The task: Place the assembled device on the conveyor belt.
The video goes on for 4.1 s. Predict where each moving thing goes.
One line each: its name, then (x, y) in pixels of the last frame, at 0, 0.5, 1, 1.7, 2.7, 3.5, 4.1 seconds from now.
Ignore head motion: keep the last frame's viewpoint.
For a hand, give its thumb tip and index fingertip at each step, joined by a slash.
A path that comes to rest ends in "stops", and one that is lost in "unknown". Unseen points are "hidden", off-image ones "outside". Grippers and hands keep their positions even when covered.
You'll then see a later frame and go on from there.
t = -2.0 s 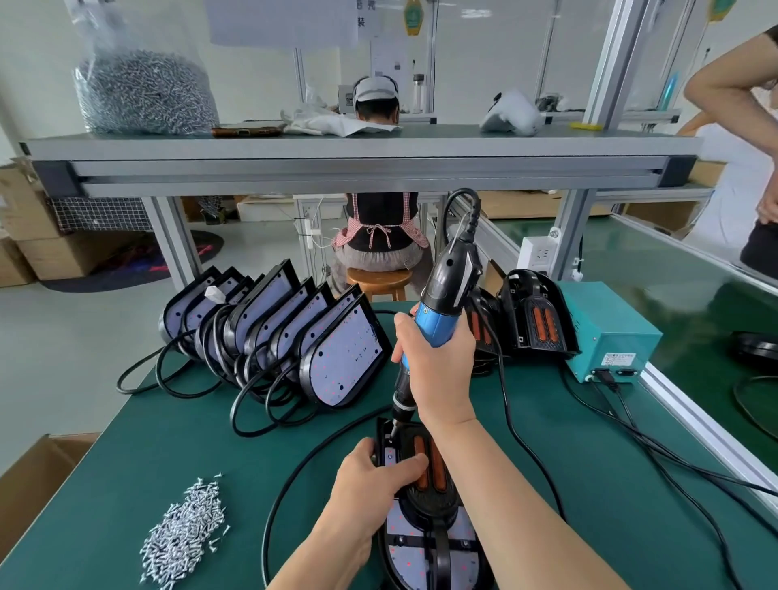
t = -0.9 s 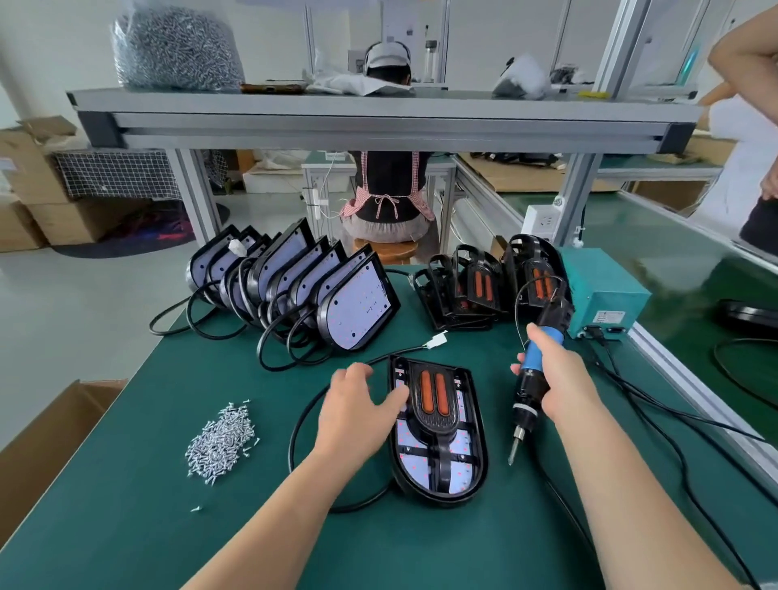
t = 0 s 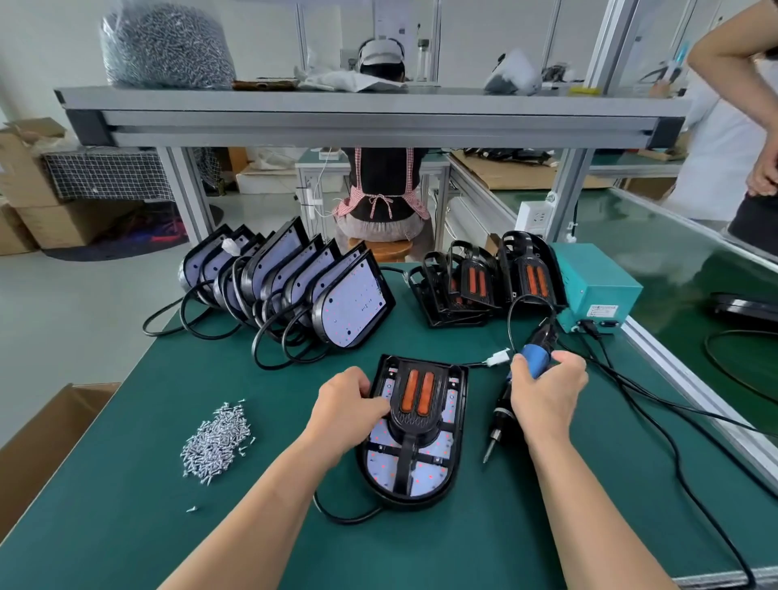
blue and black electric screwdriver: (530, 362) (549, 379) stops
assembled lamp with bracket and cable: (415, 428) (413, 407) (422, 350) (623, 306) outside outside outside
left hand: (379, 401)/(365, 398) (387, 370)/(389, 359) (386, 321)/(377, 315) (394, 376)/(404, 379) (384, 382)/(378, 375) (409, 395)/(410, 390) (408, 395)/(410, 391)
right hand: (520, 355)/(550, 354) (479, 330)/(443, 320) (422, 381)/(413, 359) (584, 328)/(580, 318) outside outside (642, 296)/(669, 288)

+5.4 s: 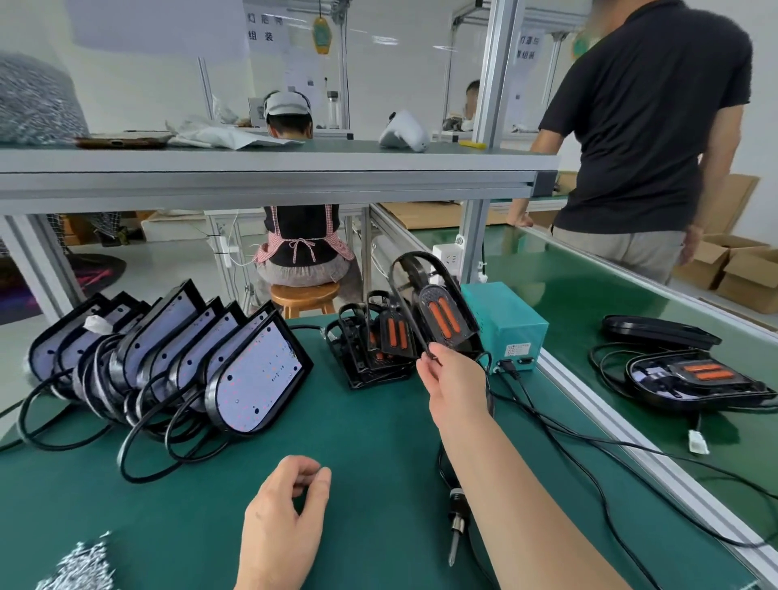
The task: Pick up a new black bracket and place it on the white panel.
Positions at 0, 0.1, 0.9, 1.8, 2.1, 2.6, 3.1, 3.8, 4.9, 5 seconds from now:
black bracket with orange strips: (436, 309) (419, 312) (323, 467) (358, 431) (366, 427) (353, 429) (315, 482) (319, 495) (310, 501) (313, 499)
white panel in black housing with cable: (258, 375) (258, 375) (258, 375) (263, 377) (291, 408) (312, 486) (316, 497) (322, 510) (312, 514) (315, 511)
left hand: (325, 474)/(326, 480) (313, 460)/(325, 471) (278, 457)/(288, 458) (223, 387)/(208, 390) (254, 424)/(246, 449) (280, 522)/(264, 543) (264, 460)/(273, 493) (272, 479)/(269, 514) outside outside
right hand: (431, 352)/(426, 348) (421, 361)/(417, 359) (361, 447)/(349, 441) (382, 435)/(372, 429) (386, 431)/(374, 442) (388, 415)/(374, 413) (356, 439)/(349, 412) (358, 469)/(356, 420) (351, 464)/(343, 423) (351, 461)/(344, 422)

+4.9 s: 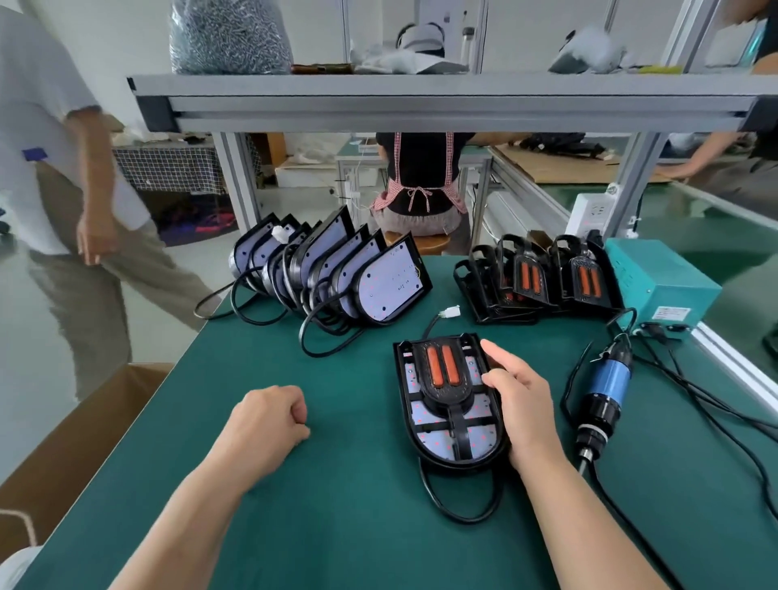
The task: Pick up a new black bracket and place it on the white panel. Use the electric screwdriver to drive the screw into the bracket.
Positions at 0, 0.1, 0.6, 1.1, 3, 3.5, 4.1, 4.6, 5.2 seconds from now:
blue and black electric screwdriver: (609, 383) (609, 383) (610, 379) (653, 339) (635, 285) (624, 274) (613, 262) (554, 252) (533, 250)
black bracket with orange strips: (449, 397) (451, 396) (466, 396) (466, 396) (466, 396) (466, 396) (455, 400) stops
white panel in black housing with cable: (450, 406) (452, 405) (469, 406) (469, 406) (469, 406) (469, 406) (457, 409) stops
small silver screw: hidden hidden hidden hidden (482, 370) (468, 368) (494, 348) (482, 348) (481, 351)
left hand: (301, 427)/(297, 423) (296, 425)/(299, 426) (388, 379)/(394, 371) (452, 377)/(464, 373) (474, 373)/(479, 366) (460, 375)/(460, 327) (450, 365)/(392, 340) (462, 375)/(425, 354) (461, 374)/(424, 351)
right hand: (481, 380)/(476, 344) (481, 378)/(476, 344) (580, 374)/(642, 368) (621, 323)/(639, 327) (616, 247)/(625, 249) unknown

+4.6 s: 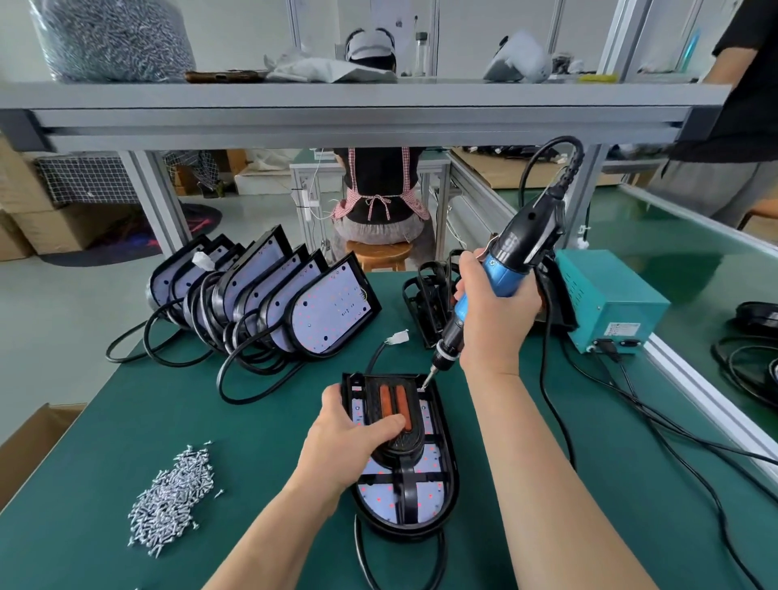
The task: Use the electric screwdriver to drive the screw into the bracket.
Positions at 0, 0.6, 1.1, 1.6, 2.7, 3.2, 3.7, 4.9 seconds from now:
blue and black electric screwdriver: (492, 280) (471, 277) (462, 276) (464, 280) (553, 369) (547, 372) (541, 366) (539, 354)
left hand: (402, 420)/(365, 393) (401, 418)/(365, 389) (401, 418)/(365, 390) (402, 418)/(365, 390) (401, 415)/(362, 390) (216, 488)/(213, 484) (249, 470)/(247, 481) (409, 447)/(428, 425)
right hand: (465, 256)/(477, 259) (441, 256)/(453, 262) (431, 259)/(444, 261) (431, 270)/(446, 272) (562, 328)/(540, 326) (563, 334)/(530, 335) (559, 327)/(523, 328) (559, 314)/(528, 324)

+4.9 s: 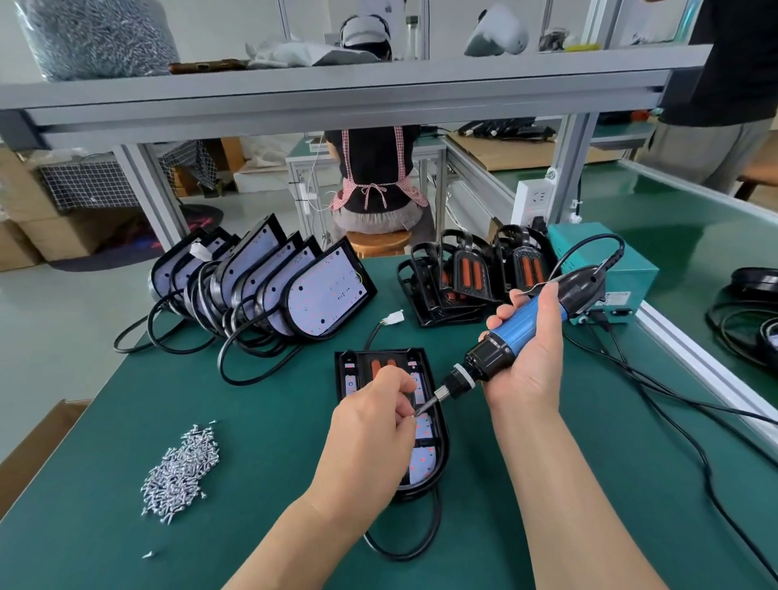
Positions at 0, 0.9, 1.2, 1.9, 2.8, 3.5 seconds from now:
blue and black electric screwdriver: (525, 322) (517, 298) (505, 295) (456, 312) (428, 321) (574, 348)
black bracket with orange strips: (407, 414) (407, 414) (396, 413) (399, 414) (400, 413) (389, 442)
white panel in black housing with cable: (416, 429) (416, 429) (399, 423) (402, 424) (403, 423) (392, 452)
small silver screw: (415, 415) (401, 417) (422, 415) (411, 439) hidden hidden
left hand: (401, 415)/(418, 393) (393, 418)/(400, 379) (373, 391)/(327, 372) (391, 396)/(356, 395) (388, 396)/(363, 392) (368, 434)/(348, 440)
right hand: (543, 282)/(515, 295) (520, 249)/(505, 265) (491, 248)/(490, 268) (424, 276)/(431, 292) (390, 298)/(385, 291) (572, 283)/(558, 304)

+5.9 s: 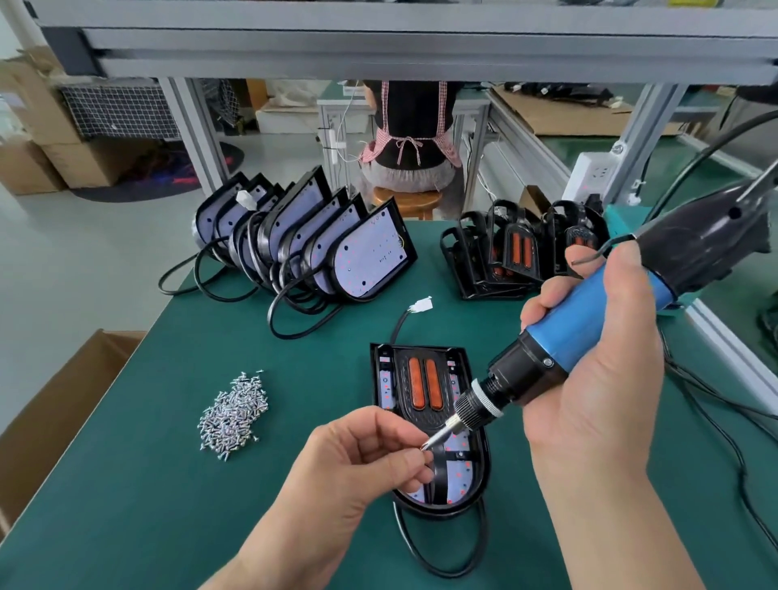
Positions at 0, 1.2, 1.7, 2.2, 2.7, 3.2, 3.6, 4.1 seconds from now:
blue and black electric screwdriver: hidden hidden hidden hidden (458, 326) (435, 330) (415, 342) (441, 312)
black bracket with orange strips: (429, 416) (429, 416) (429, 416) (428, 419) (427, 423) (426, 430) (428, 434) (427, 437)
white panel in black housing with cable: (432, 428) (432, 428) (432, 428) (430, 431) (429, 435) (428, 441) (430, 442) (430, 448)

